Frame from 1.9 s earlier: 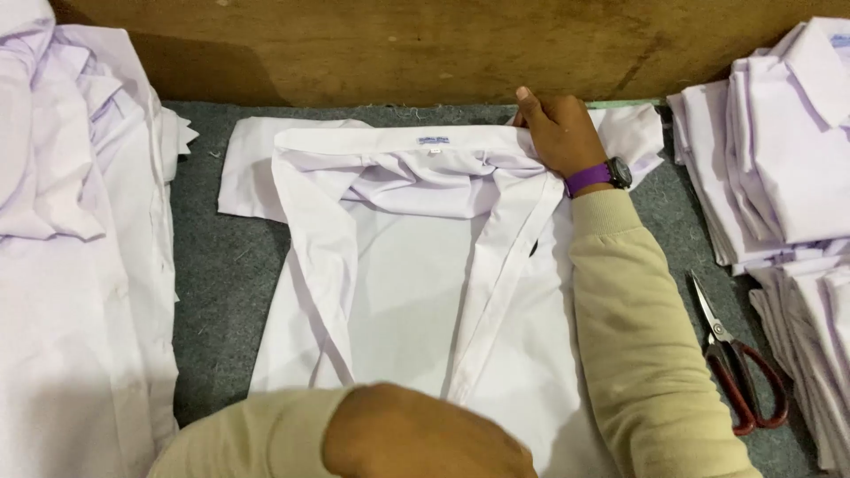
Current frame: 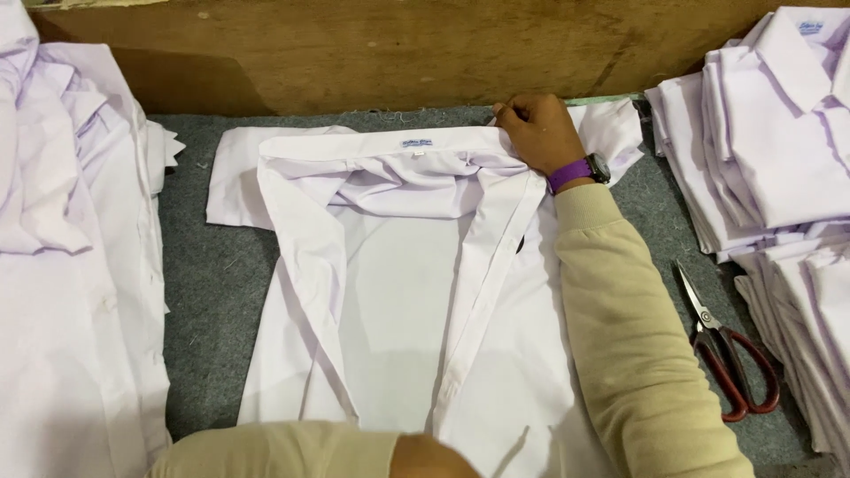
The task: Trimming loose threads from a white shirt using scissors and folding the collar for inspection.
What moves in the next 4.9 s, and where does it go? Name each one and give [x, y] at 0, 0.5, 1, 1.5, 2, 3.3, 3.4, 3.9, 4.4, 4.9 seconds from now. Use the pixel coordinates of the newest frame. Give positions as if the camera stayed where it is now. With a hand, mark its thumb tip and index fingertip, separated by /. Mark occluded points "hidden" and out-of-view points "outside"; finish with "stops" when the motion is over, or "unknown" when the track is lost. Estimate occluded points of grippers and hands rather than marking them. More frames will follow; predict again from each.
right hand: [500, 108]/[510, 132] [505, 109]/[505, 133] [511, 142]/[517, 137] [504, 93]/[507, 91] [512, 117]/[516, 111] [526, 139]/[546, 142] [538, 133]/[551, 157] [545, 107]/[538, 110] [454, 151]/[460, 142] [505, 102]/[501, 109]

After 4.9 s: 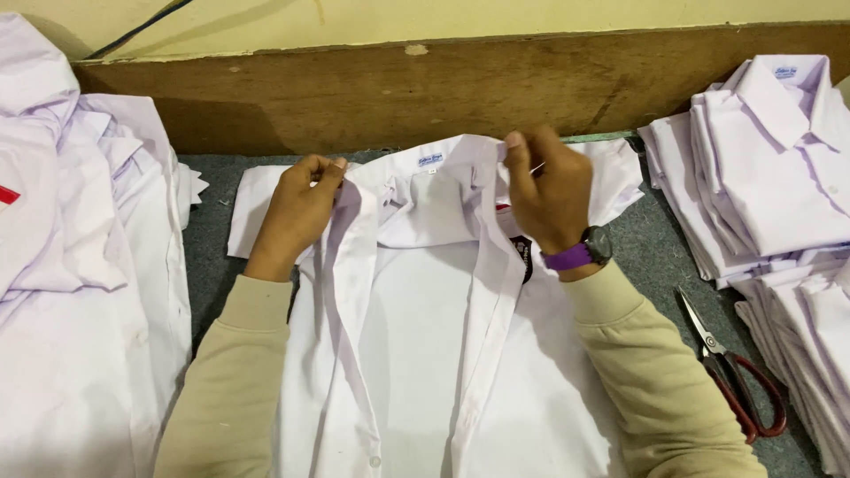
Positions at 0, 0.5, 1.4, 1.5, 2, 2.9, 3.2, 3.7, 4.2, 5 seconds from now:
left hand: [342, 164]/[346, 175] [388, 224]/[388, 181] [415, 188]/[435, 182] [420, 188]/[439, 182] [410, 175]/[417, 178] [406, 174]/[411, 155] [404, 178]/[420, 176] [398, 185]/[417, 183] [352, 178]/[354, 183] [381, 169]/[383, 157]
right hand: [512, 139]/[508, 145] [470, 202]/[452, 176] [462, 200]/[468, 155] [464, 187]/[466, 164] [460, 178]/[463, 183] [465, 177]/[468, 175] [440, 195]/[442, 180] [457, 206]/[429, 170] [445, 217]/[414, 181] [440, 217]/[410, 177]

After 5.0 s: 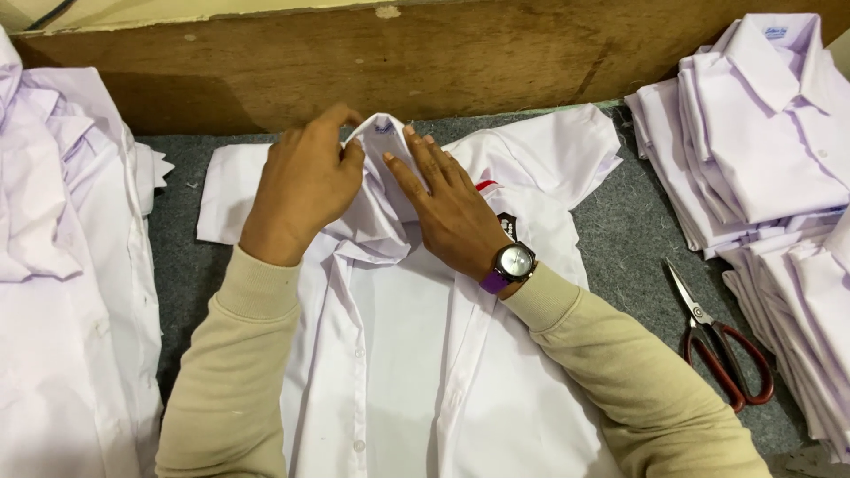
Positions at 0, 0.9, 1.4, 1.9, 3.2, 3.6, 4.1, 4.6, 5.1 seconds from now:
left hand: [353, 143]/[356, 131] [378, 184]/[394, 130] [368, 162]/[376, 157] [366, 165]/[374, 160] [383, 144]/[390, 128] [385, 149]/[402, 165] [306, 118]/[323, 112] [277, 102]/[274, 94] [291, 104]/[282, 97]
right hand: [420, 194]/[385, 152] [426, 197]/[406, 169] [418, 216]/[401, 189] [417, 218]/[401, 190] [490, 147]/[473, 129] [444, 147]/[452, 147] [511, 100]/[543, 110] [549, 89]/[566, 86] [560, 78]/[572, 81]

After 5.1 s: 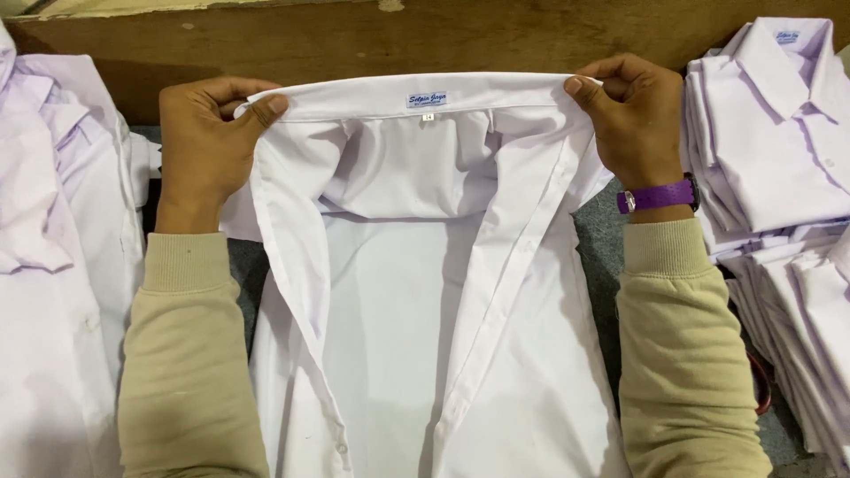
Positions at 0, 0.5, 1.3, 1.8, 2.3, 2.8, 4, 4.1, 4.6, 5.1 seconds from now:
white short-sleeved shirt with badge: [422, 303] [424, 305] [419, 303] [418, 307] [423, 304] [433, 304] [425, 302] [425, 300] [419, 285] [418, 272]
red-handled scissors: [760, 385] [760, 385] [760, 385] [760, 385] [727, 356] [709, 341] [671, 329] [583, 302] [487, 207] [501, 200]
left hand: [289, 98]/[280, 90] [285, 114]/[290, 109] [280, 105]/[275, 113] [463, 169]/[432, 136] [436, 169]/[441, 157] [420, 162]/[426, 170] [428, 168]/[427, 178] [416, 159]/[415, 184] [403, 187]/[428, 167] [426, 191]/[415, 167]
right hand: [565, 79]/[578, 82] [560, 86]/[566, 94] [550, 83]/[549, 93] [517, 80]/[489, 106] [553, 173]/[546, 149] [698, 382]/[708, 341] [660, 352]/[667, 297] [577, 317]/[564, 266] [492, 224]/[477, 228] [519, 204]/[495, 223]

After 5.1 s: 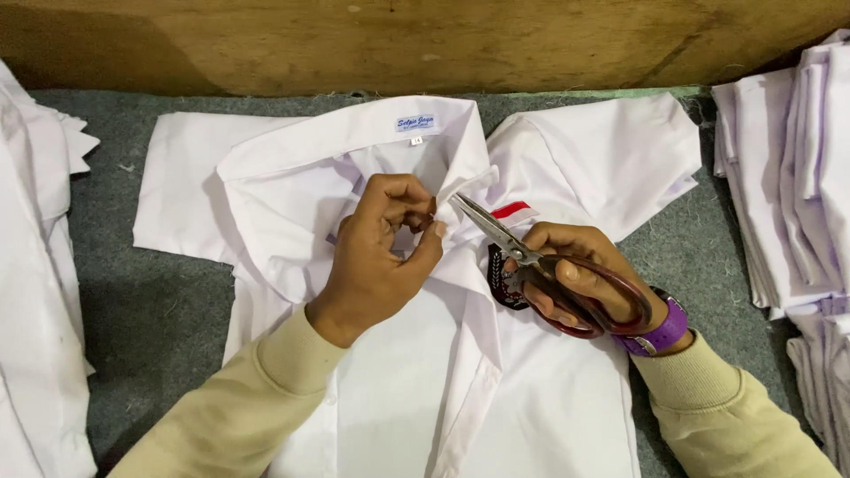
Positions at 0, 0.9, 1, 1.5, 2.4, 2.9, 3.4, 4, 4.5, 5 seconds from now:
white short-sleeved shirt with badge: [422, 339] [426, 323] [425, 321] [425, 322] [424, 331] [426, 336] [424, 337] [423, 338] [424, 346] [432, 340]
red-handled scissors: [538, 266] [543, 289] [544, 285] [549, 285] [542, 283] [539, 281] [534, 280] [519, 280] [523, 288] [508, 312]
left hand: [435, 224]/[422, 199] [438, 237]/[449, 213] [438, 236]/[449, 213] [442, 238]/[452, 211] [435, 232]/[447, 207] [439, 234]/[451, 208] [437, 231]/[454, 207] [439, 231]/[437, 197] [439, 229]/[439, 197] [440, 215]/[443, 186]
right hand: [560, 265]/[522, 272] [570, 286]/[527, 302] [568, 283]/[527, 300] [572, 279]/[531, 298] [566, 276]/[530, 300] [560, 273]/[529, 300] [552, 267]/[521, 300] [534, 287]/[508, 292] [536, 276]/[512, 298] [494, 283]/[488, 290]

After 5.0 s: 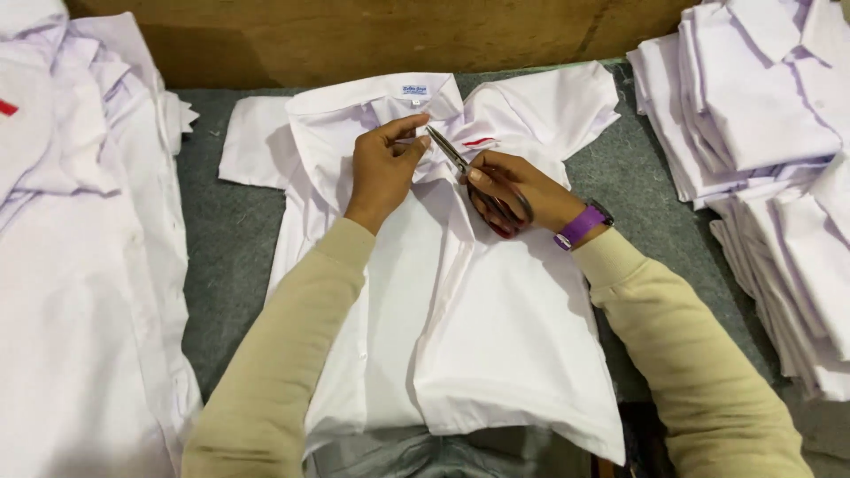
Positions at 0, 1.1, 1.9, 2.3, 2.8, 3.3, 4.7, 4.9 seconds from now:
white short-sleeved shirt with badge: [425, 252] [430, 243] [417, 266] [415, 263] [417, 265] [419, 261] [412, 264] [412, 265]
red-handled scissors: [475, 179] [487, 218] [485, 223] [481, 223] [480, 217] [476, 218] [479, 233] [484, 241]
left hand: [427, 143]/[428, 117] [428, 165]/[432, 147] [420, 174]/[423, 154] [418, 174]/[419, 155] [418, 175]/[423, 155] [418, 170]/[418, 149] [426, 172]/[424, 154] [428, 173]/[424, 153]
right hand: [468, 173]/[466, 189] [489, 235]/[488, 203] [491, 242]/[488, 206] [486, 241]/[486, 207] [482, 241]/[482, 206] [483, 240]/[482, 206] [471, 252]/[480, 225] [475, 251]/[473, 240]

